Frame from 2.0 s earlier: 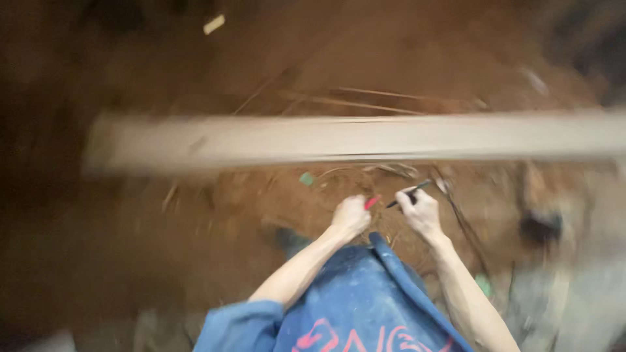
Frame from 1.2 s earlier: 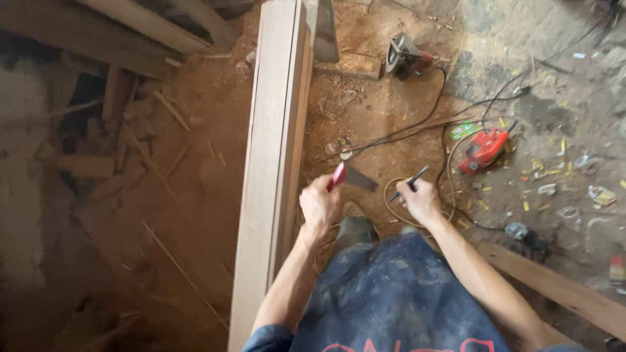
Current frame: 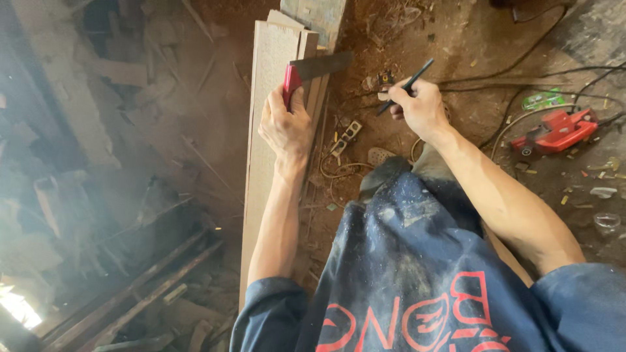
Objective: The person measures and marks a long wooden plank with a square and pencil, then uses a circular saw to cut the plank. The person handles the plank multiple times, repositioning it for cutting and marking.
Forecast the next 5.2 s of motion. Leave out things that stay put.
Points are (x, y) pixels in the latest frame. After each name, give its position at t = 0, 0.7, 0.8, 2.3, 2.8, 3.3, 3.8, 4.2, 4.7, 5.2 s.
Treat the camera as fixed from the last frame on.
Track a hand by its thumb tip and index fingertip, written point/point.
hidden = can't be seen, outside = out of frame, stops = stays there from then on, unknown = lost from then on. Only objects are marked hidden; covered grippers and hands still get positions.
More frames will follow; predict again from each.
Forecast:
long wooden plank: (259, 191) (259, 191) (259, 191) (259, 191) (259, 191) (262, 237) (265, 244) (265, 249) (253, 239) (259, 227)
try square with red handle: (305, 70) (309, 69) (307, 69) (306, 69) (372, 117) (249, 224) (251, 230) (247, 224) (215, 223) (224, 201)
dark pencil: (406, 86) (374, 60) (368, 57) (353, 51) (390, 94) (264, 231) (269, 241) (269, 237) (234, 233) (237, 210)
left hand: (298, 88)/(286, 86) (300, 86)/(286, 88) (299, 87)/(286, 89) (299, 90)/(288, 87) (364, 156)/(350, 145) (282, 254)/(243, 233) (278, 267)/(248, 246) (280, 273)/(254, 238) (258, 258)/(239, 260) (269, 262)/(226, 245)
right hand: (393, 89)/(391, 93) (368, 58)/(363, 57) (363, 53)/(359, 52) (344, 47)/(343, 50) (376, 96)/(364, 116) (283, 238)/(265, 226) (281, 239)/(269, 238) (282, 238)/(265, 235) (247, 235)/(229, 229) (244, 220)/(236, 205)

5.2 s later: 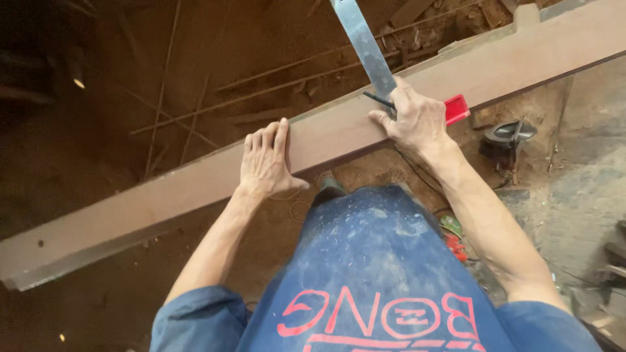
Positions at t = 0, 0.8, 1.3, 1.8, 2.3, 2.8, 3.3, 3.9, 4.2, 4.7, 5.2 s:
long wooden plank: (323, 139) (490, 59) stops
try square with red handle: (381, 78) (569, 129) (619, 12) (608, 11) outside outside outside outside outside outside outside
dark pencil: (380, 101) (599, 127) outside outside outside outside outside outside outside outside outside
left hand: (306, 183)/(279, 120) (514, 146)/(518, 128) outside outside outside outside outside outside outside outside outside
right hand: (369, 118)/(388, 97) (588, 126)/(554, 129) outside outside outside outside outside outside outside outside outside

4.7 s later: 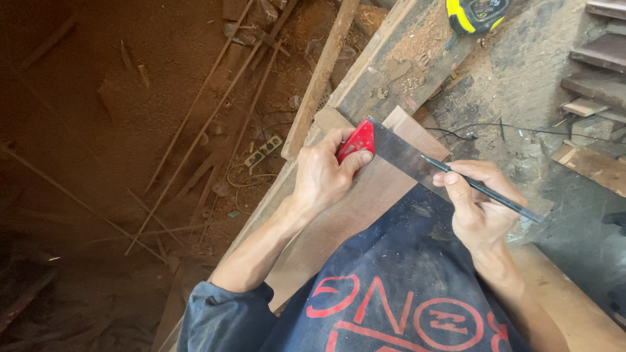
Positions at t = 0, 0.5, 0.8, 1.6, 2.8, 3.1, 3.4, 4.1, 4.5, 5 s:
try square with red handle: (391, 150) (390, 149) (389, 147) (341, 233) outside outside outside outside outside outside
dark pencil: (481, 189) (457, 168) (469, 184) (525, 198) outside outside outside outside outside outside
left hand: (370, 154)/(357, 133) (370, 154)/(357, 133) (370, 153)/(355, 133) (361, 258)/(334, 265) outside outside outside outside outside outside
right hand: (453, 173)/(455, 170) (429, 155)/(429, 147) (445, 167)/(447, 165) (509, 201)/(494, 202) outside outside outside outside outside outside

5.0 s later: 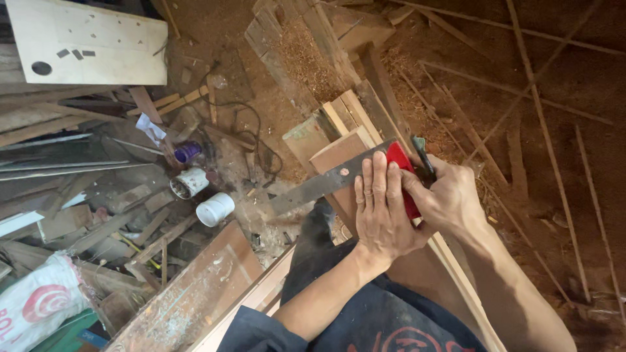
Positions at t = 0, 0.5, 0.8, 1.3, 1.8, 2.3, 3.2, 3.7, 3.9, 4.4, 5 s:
dark pencil: (424, 157) (430, 159) (487, 129) (339, 155) (439, 108) (459, 118) (454, 136) (453, 134) (455, 133) (430, 132) (333, 153)
left hand: (432, 208)/(389, 165) (437, 207)/(389, 162) (437, 207)/(390, 162) (444, 214)/(402, 166) (440, 207)/(396, 160) (438, 202)/(387, 156) (434, 202)/(386, 158) (435, 204)/(386, 157) (433, 203)/(388, 158) (436, 203)/(390, 156) (440, 211)/(406, 160)
right hand: (403, 174)/(409, 160) (404, 173)/(412, 157) (441, 142)/(429, 135) (325, 170)/(323, 159) (405, 119)/(411, 112) (431, 113)/(431, 114) (432, 129)/(431, 129) (429, 127)/(428, 124) (430, 126)/(431, 125) (399, 128)/(399, 124) (318, 169)/(319, 160)

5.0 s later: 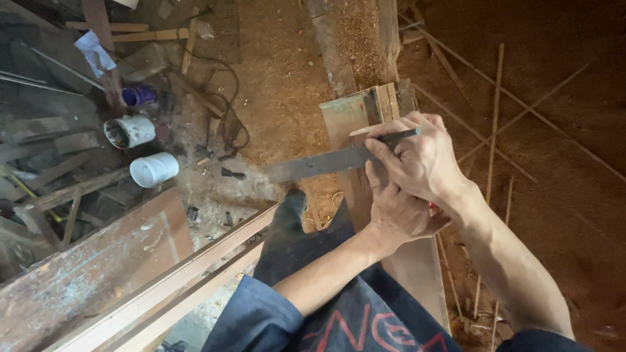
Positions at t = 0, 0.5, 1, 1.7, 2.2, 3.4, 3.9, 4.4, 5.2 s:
try square with red handle: (354, 157) (373, 152) (378, 147) (476, 318) outside (372, 341) (415, 321) stops
dark pencil: (394, 136) (449, 122) (490, 93) outside outside outside hidden hidden outside
red and grey circular saw: hidden hidden hidden hidden (377, 336) (377, 336) (377, 336) (378, 346) outside
left hand: (450, 216)/(435, 164) (450, 206)/(429, 155) (446, 206)/(427, 158) (342, 298)/(345, 302) (307, 313)/(312, 310) outside outside outside outside
right hand: (373, 147)/(375, 139) (411, 128)/(416, 123) (469, 120)/(468, 137) (417, 342)/outside outside outside (391, 331)/(392, 333) (370, 341)/(371, 339) outside

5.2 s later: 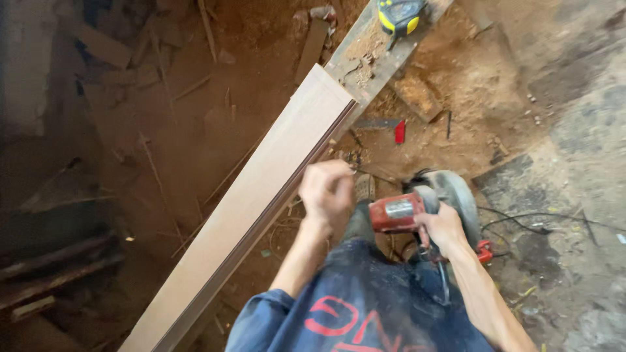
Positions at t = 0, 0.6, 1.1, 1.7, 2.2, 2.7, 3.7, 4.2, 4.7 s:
long wooden plank: (240, 210) (223, 239) (241, 213) (238, 209) (236, 208) (235, 209) (241, 203) (232, 226) (235, 218)
red and grey circular saw: (430, 210) (401, 202) (387, 167) (392, 161) (393, 157) (390, 154) (386, 151) (439, 185) (384, 157)
left hand: (342, 176)/(342, 174) (296, 144)/(263, 126) (306, 153)/(266, 125) (298, 151)/(259, 125) (297, 151)/(259, 128) (298, 153)/(262, 130) (303, 148)/(268, 127) (295, 145)/(265, 123) (302, 154)/(265, 126)
right hand: (414, 219)/(417, 215) (390, 266)/(394, 233) (352, 234)/(353, 206) (354, 230)/(347, 193) (354, 226)/(349, 199) (351, 226)/(346, 188) (351, 222)/(346, 184) (416, 242)/(417, 209) (351, 230)/(356, 204)

